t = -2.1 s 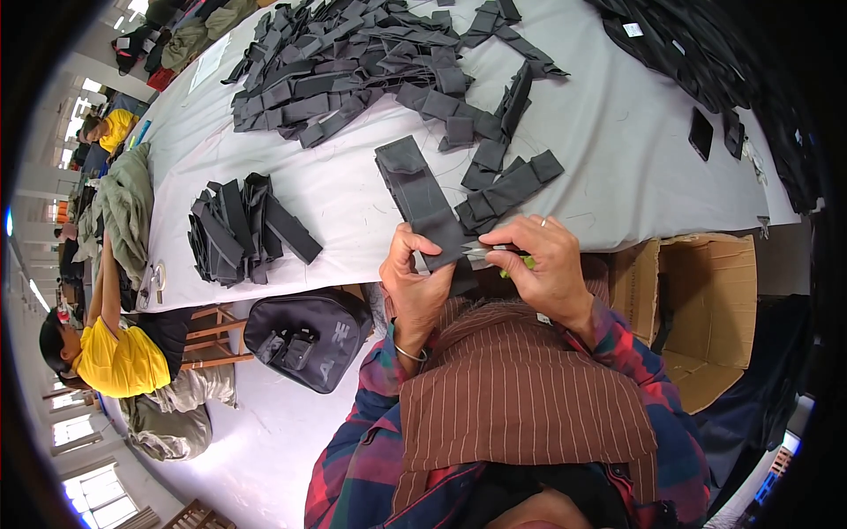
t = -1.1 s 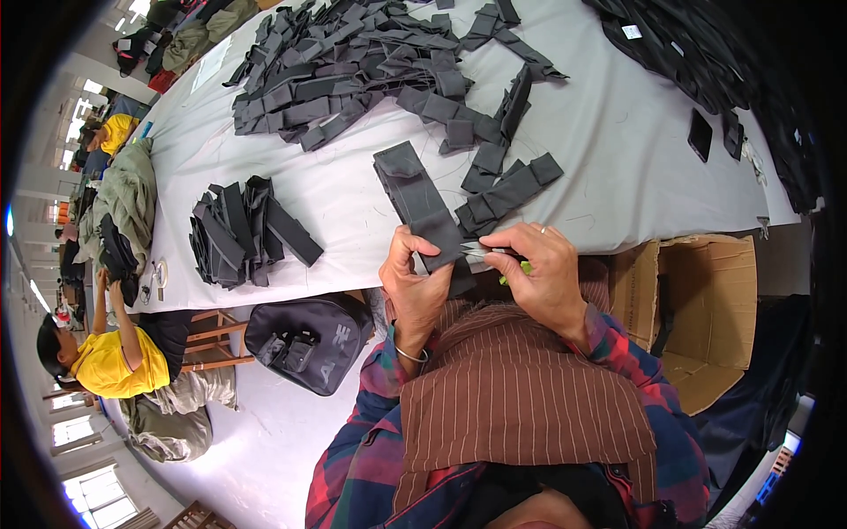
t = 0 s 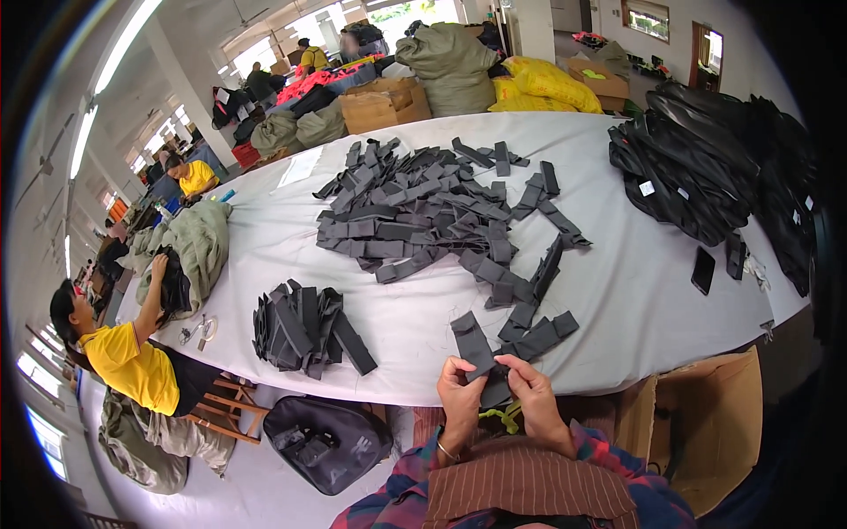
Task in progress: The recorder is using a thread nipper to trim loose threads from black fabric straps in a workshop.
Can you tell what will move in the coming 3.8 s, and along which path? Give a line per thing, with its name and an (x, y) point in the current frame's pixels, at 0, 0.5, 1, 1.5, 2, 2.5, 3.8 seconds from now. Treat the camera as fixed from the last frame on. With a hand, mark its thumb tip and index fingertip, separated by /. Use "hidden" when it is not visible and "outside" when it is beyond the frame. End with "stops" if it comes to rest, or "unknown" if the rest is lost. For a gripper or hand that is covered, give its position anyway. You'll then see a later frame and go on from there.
thread nipper with neon yellow cord: (510, 372) (513, 361) (509, 372) (508, 375) (506, 384) (504, 386) (525, 355)
black fabric strap: (478, 354) (454, 343) (469, 350) (474, 353) (474, 347) (481, 354) (495, 361)
left hand: (486, 371)/(470, 370) (466, 363)/(449, 362) (481, 373)/(463, 372) (486, 375)/(469, 373) (476, 369)/(460, 357) (473, 369)/(476, 359) (492, 380)/(492, 374)
right hand: (506, 374)/(495, 359) (518, 365)/(510, 346) (508, 376)/(505, 368) (507, 376)/(505, 368) (500, 387)/(496, 378) (500, 390)/(495, 379) (515, 356)/(516, 348)

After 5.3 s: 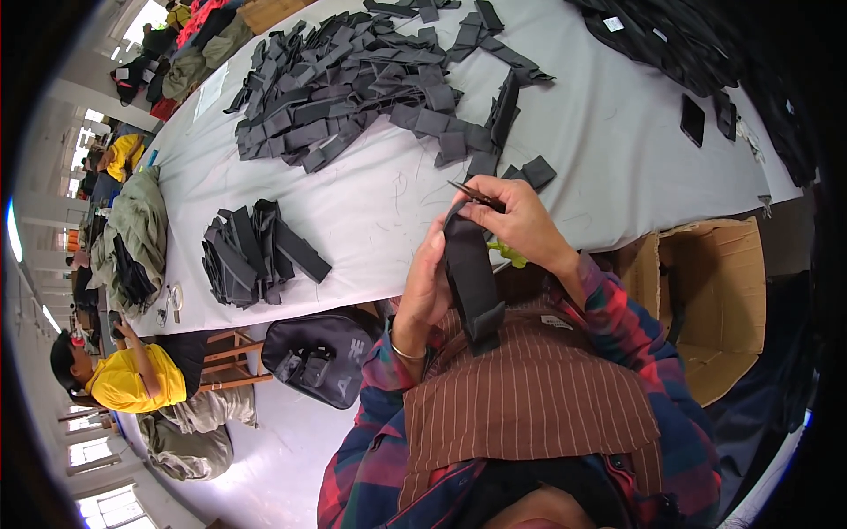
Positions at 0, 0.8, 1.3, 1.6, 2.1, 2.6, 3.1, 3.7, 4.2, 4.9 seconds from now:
thread nipper with neon yellow cord: (480, 197) (473, 239) (481, 230) (475, 246) (475, 248) (499, 239) (494, 270) (499, 242) (496, 244) hidden
black fabric strap: (471, 275) (465, 283) (468, 292) (468, 292) (470, 292) (476, 298) (464, 280) (449, 241) stops
left hand: (431, 226)/(466, 218) (431, 225)/(461, 202) (428, 237)/(460, 217) (429, 234)/(461, 215) (433, 235)/(468, 219) (434, 254)/(465, 239) (460, 274)/(447, 246) (450, 232)/(435, 205) (454, 238)/(442, 207) (456, 240)/(445, 206)
right hand: (463, 208)/(460, 208) (468, 254)/(442, 243) (482, 245)/(449, 237) (474, 259)/(441, 246) (476, 261)/(442, 253) (485, 252)/(479, 208) (480, 289)/(464, 241) (496, 249)/(494, 229) (492, 245)/(488, 238) (492, 242)/(488, 239)

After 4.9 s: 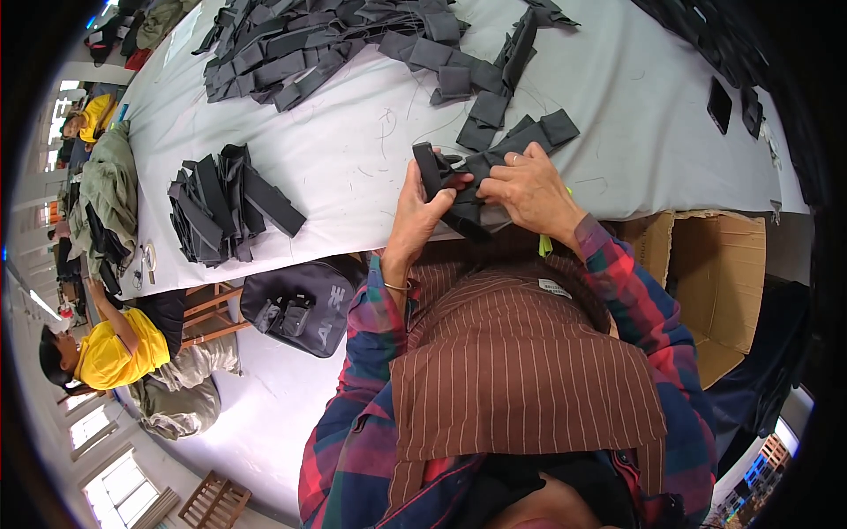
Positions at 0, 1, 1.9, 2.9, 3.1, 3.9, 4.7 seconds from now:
black fabric strap: (447, 196) (445, 195) (445, 193) (410, 216) (414, 205) (142, 213) (175, 219)
left hand: (452, 192)/(441, 151) (448, 195)/(437, 155) (447, 195)/(435, 154) (415, 208)/(410, 159) (422, 204)/(414, 154) (183, 187)/(144, 187) (201, 200)/(197, 179)
right hand: (493, 196)/(489, 193) (481, 198)/(468, 194) (480, 197)/(467, 195) (507, 190)/(503, 175) (502, 190)/(497, 173) (523, 195)/(518, 179) (515, 197)/(511, 181)

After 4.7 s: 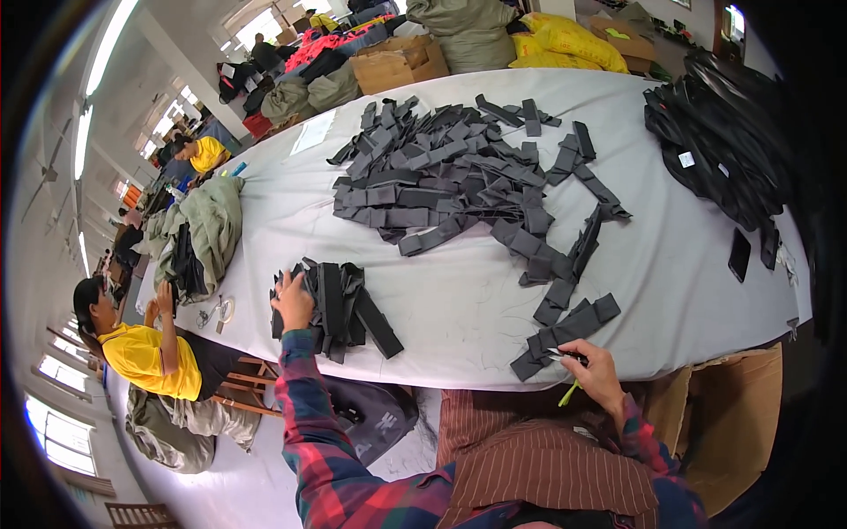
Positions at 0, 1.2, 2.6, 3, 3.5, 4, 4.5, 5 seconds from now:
thread nipper with neon yellow cord: (570, 356) (595, 349) (574, 341) (568, 336) (583, 335) (563, 368) (589, 341) (592, 327)
black fabric strap: (287, 298) (341, 301) stops
black fabric strap: (576, 325) (533, 317) (534, 349) (545, 361) (544, 361) (527, 347) (537, 359) (521, 329)
left hand: (303, 293)/(305, 274) (522, 305)/(540, 318) (528, 364)/(526, 340) (538, 376)/(536, 349) (537, 379)/(537, 350) (526, 371)/(518, 332) (522, 379)/(525, 346) (513, 359)/(518, 312)
right hand: (566, 361)/(564, 349) (589, 353)/(590, 339) (572, 342)/(573, 322) (569, 339)/(570, 326) (573, 327)/(573, 320) (566, 372)/(566, 359) (579, 347)/(584, 326) (569, 335)/(563, 327)

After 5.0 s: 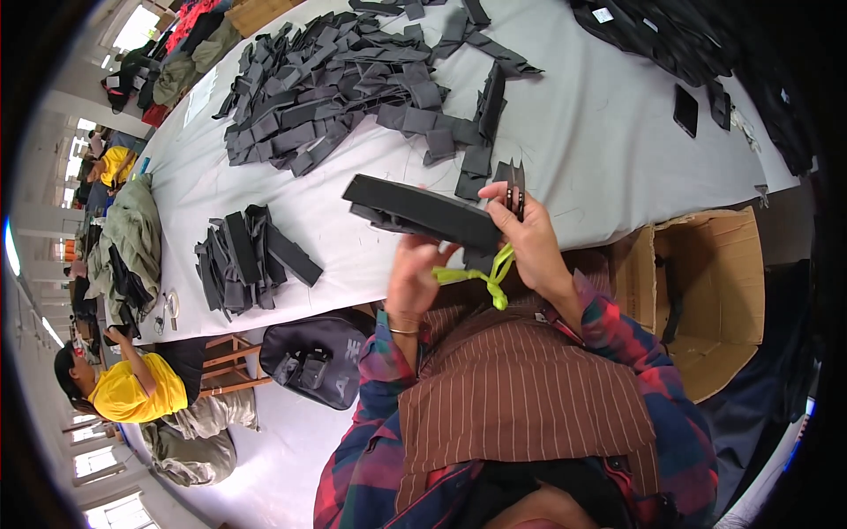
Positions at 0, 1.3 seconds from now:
thread nipper with neon yellow cord: (516, 192) (471, 223)
left hand: (427, 248)/(424, 195) (448, 245)/(453, 211)
right hand: (490, 206)/(480, 198) (476, 224)/(468, 211)

